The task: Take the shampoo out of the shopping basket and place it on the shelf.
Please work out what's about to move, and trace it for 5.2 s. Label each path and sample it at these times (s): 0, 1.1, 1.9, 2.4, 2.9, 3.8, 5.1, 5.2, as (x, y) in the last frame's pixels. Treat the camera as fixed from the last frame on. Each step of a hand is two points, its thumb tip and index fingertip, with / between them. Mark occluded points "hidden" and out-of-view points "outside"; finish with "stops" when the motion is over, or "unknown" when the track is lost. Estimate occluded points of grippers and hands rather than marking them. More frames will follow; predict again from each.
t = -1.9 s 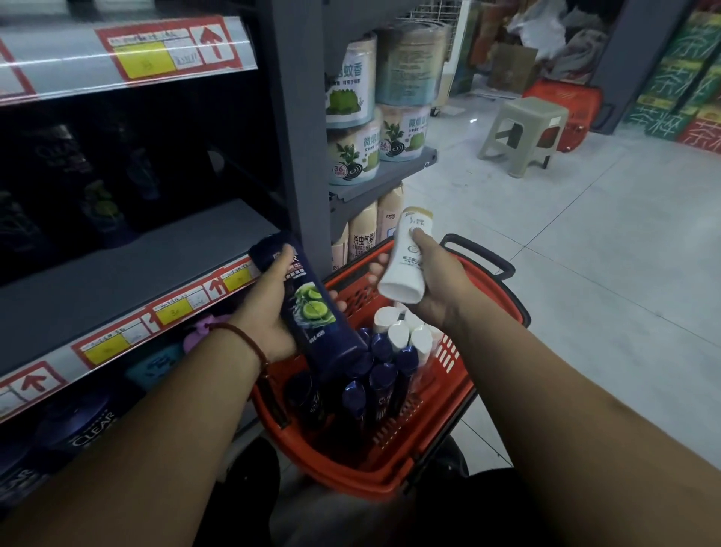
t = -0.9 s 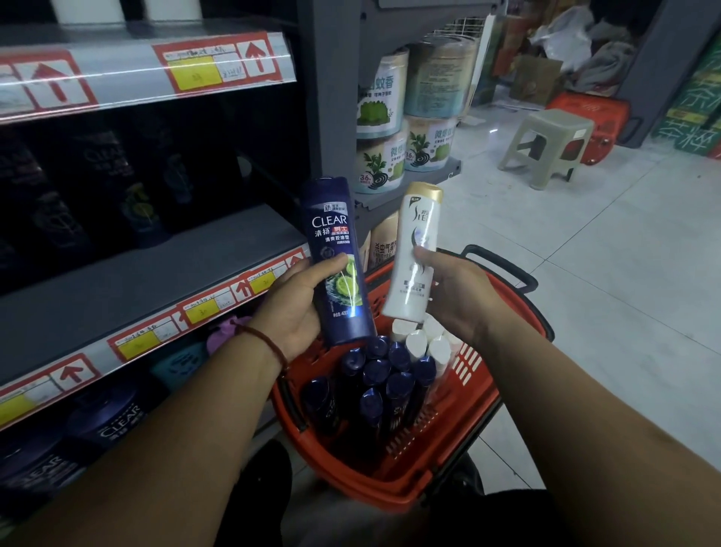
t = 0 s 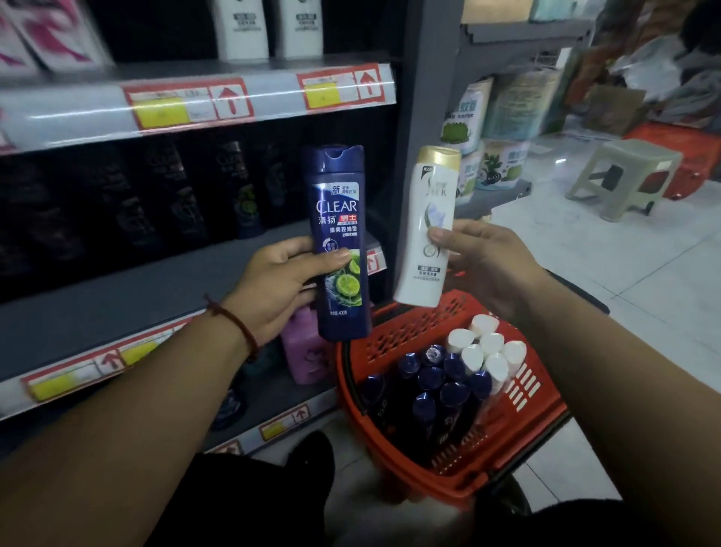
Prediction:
white shampoo bottle with gold cap: (428, 227) outside outside stops
blue Clear bottle with lime label: (340, 242) outside (81, 23) (59, 298) (184, 248) (279, 188) (274, 180) (274, 180)
left hand: (347, 259)/(345, 246) outside (103, 40)/(96, 24) (95, 309)/(93, 288) (197, 245)/(195, 237) (267, 264)/(267, 240) (331, 256)/(318, 229) (350, 272)/(339, 236)
right hand: (432, 235)/(424, 237) outside outside (147, 297)/(170, 271) (207, 266)/(216, 248) (301, 243)/(301, 217) (342, 250)/(345, 212) (365, 262)/(366, 223)

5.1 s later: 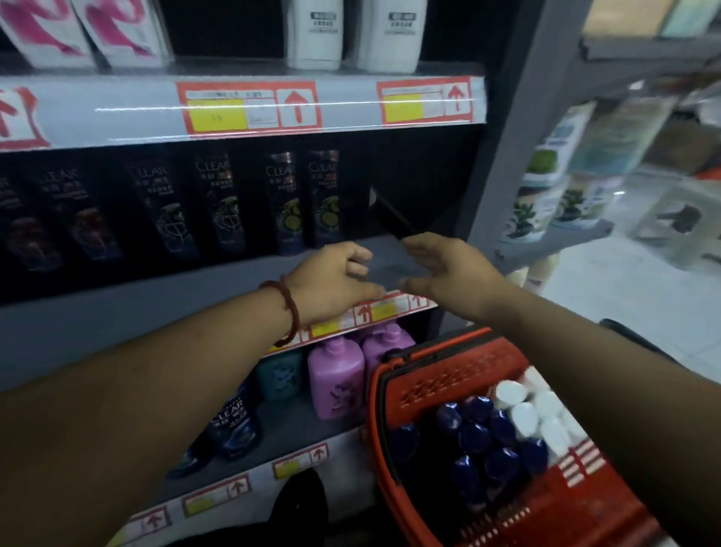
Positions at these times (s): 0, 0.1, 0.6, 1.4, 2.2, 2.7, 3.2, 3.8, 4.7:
blue Clear bottle with lime label: hidden hidden hidden hidden (462, 396) (416, 344) (410, 312) (335, 268) (298, 218)
blue Clear bottle with lime label: hidden hidden hidden hidden (528, 434) (516, 393) (509, 367) (422, 290) (352, 213)
left hand: (385, 294)/(371, 259) (407, 316)/(395, 269) (437, 456)/(436, 410) (416, 470)/(412, 432) (472, 364)/(471, 322) (453, 351)/(443, 343) (431, 308)/(426, 312) (352, 268)/(342, 260) (318, 278)/(296, 243)
right hand: (397, 286)/(403, 242) (424, 304)/(428, 257) (498, 472)/(489, 424) (455, 474)/(439, 459) (552, 373)/(564, 372) (516, 345)/(513, 352) (501, 325)/(472, 335) (411, 296)/(401, 296) (342, 259)/(346, 227)

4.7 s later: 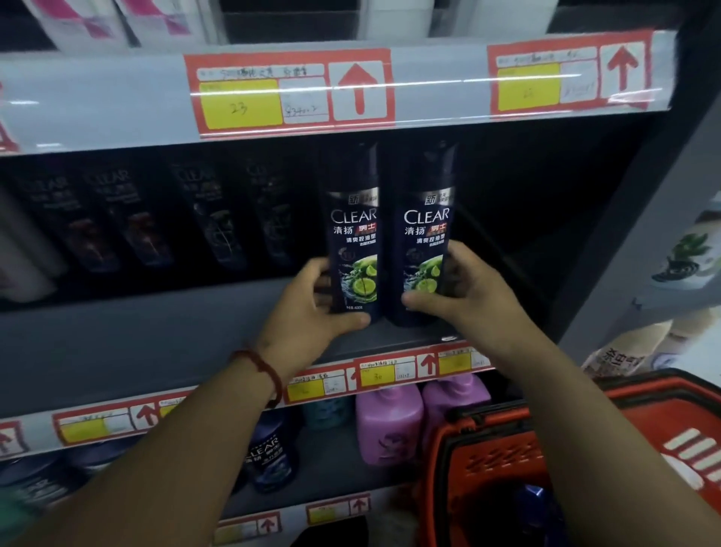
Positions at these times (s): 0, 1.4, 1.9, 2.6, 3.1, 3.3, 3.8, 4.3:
blue Clear bottle with lime label: (355, 235) (353, 213) (352, 213) (347, 227) stops
blue Clear bottle with lime label: (424, 235) (409, 209) (409, 210) (404, 229) stops
left hand: (372, 313)/(350, 266) (359, 272)/(343, 268) (359, 274)/(347, 273) (465, 375)/(434, 314) outside/(688, 489) outside/(644, 499) outside/(579, 537) outside/(576, 505)
right hand: (406, 294)/(415, 251) (407, 272)/(419, 267) (409, 273)/(420, 265) (503, 369)/(528, 308) outside outside/(702, 524) outside outside

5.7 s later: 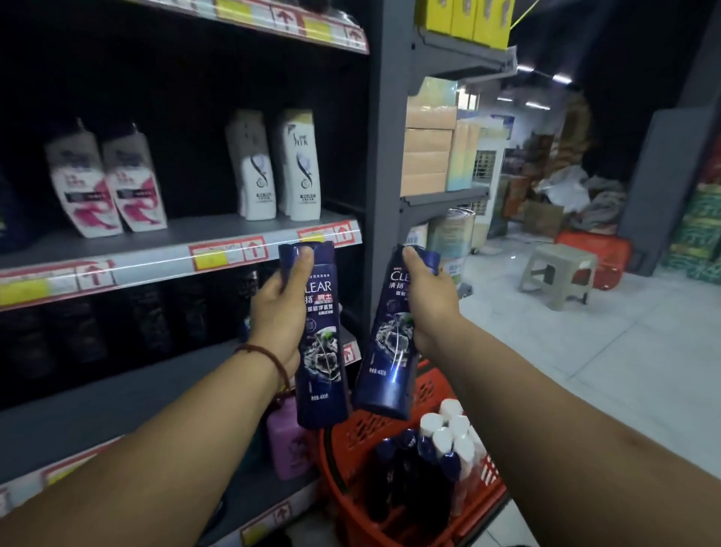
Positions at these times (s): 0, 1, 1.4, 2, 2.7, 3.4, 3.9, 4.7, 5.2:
blue Clear bottle with charcoal label: (315, 334) (295, 325) (267, 329) (205, 395) (83, 375) (132, 337) (141, 332) (146, 319) (147, 317)
blue Clear bottle with charcoal label: (394, 333) (395, 321) (389, 318) (297, 367) (195, 345) (193, 323) (200, 318) (195, 308) (195, 305)
left hand: (315, 251)/(323, 272) (313, 305)/(314, 287) (288, 276)/(293, 298) (230, 389)/(231, 387) (99, 370)/(91, 359) (145, 352)/(135, 343) (152, 373)/(143, 363) (156, 355)/(143, 357) (154, 355)/(147, 357)
right hand: (402, 249)/(403, 270) (388, 293)/(383, 295) (381, 279)/(365, 302) (279, 350)/(287, 356) (187, 337)/(197, 330) (202, 340)/(201, 322) (208, 360)/(220, 341) (202, 342)/(220, 343) (209, 342)/(219, 335)

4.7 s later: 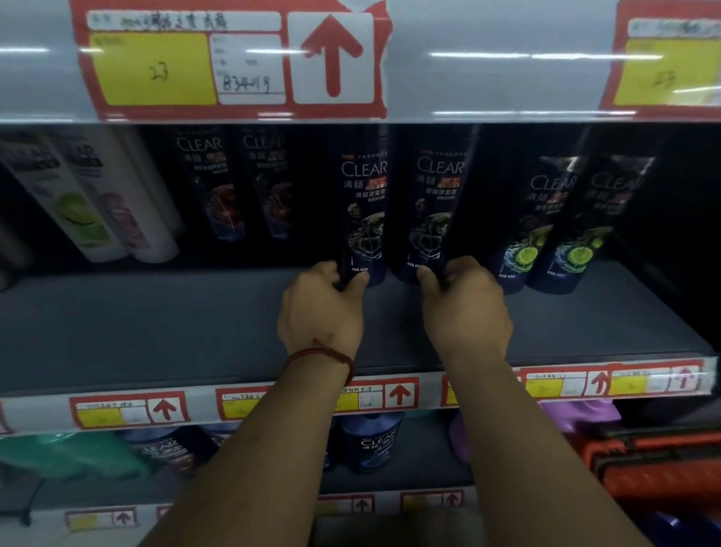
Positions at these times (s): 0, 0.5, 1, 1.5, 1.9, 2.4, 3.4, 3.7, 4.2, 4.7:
left hand: (362, 265)/(342, 260) (359, 263)/(346, 260) (362, 264)/(349, 263) (367, 266)/(344, 260) (380, 288)/(348, 266) (563, 443)/(540, 353) outside outside outside outside
right hand: (426, 264)/(445, 271) (433, 266)/(448, 257) (442, 267)/(444, 268) (426, 269)/(444, 263) (418, 277)/(444, 257) (615, 435)/(646, 354) outside outside outside outside

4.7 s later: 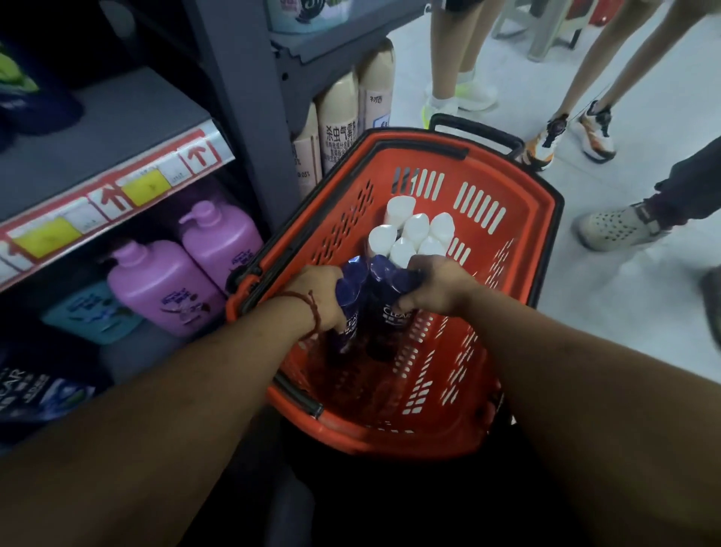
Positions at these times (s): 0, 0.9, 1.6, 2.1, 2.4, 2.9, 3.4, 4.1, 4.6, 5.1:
blue Clear bottle with charcoal label: (346, 307) outside outside outside outside outside outside outside stops
blue Clear bottle with red label: (395, 299) (39, 224) outside outside outside outside outside outside hidden hidden
left hand: (342, 329)/(338, 299) outside unknown
right hand: (395, 309)/(403, 283) outside/(0, 110) outside outside outside outside outside outside unknown

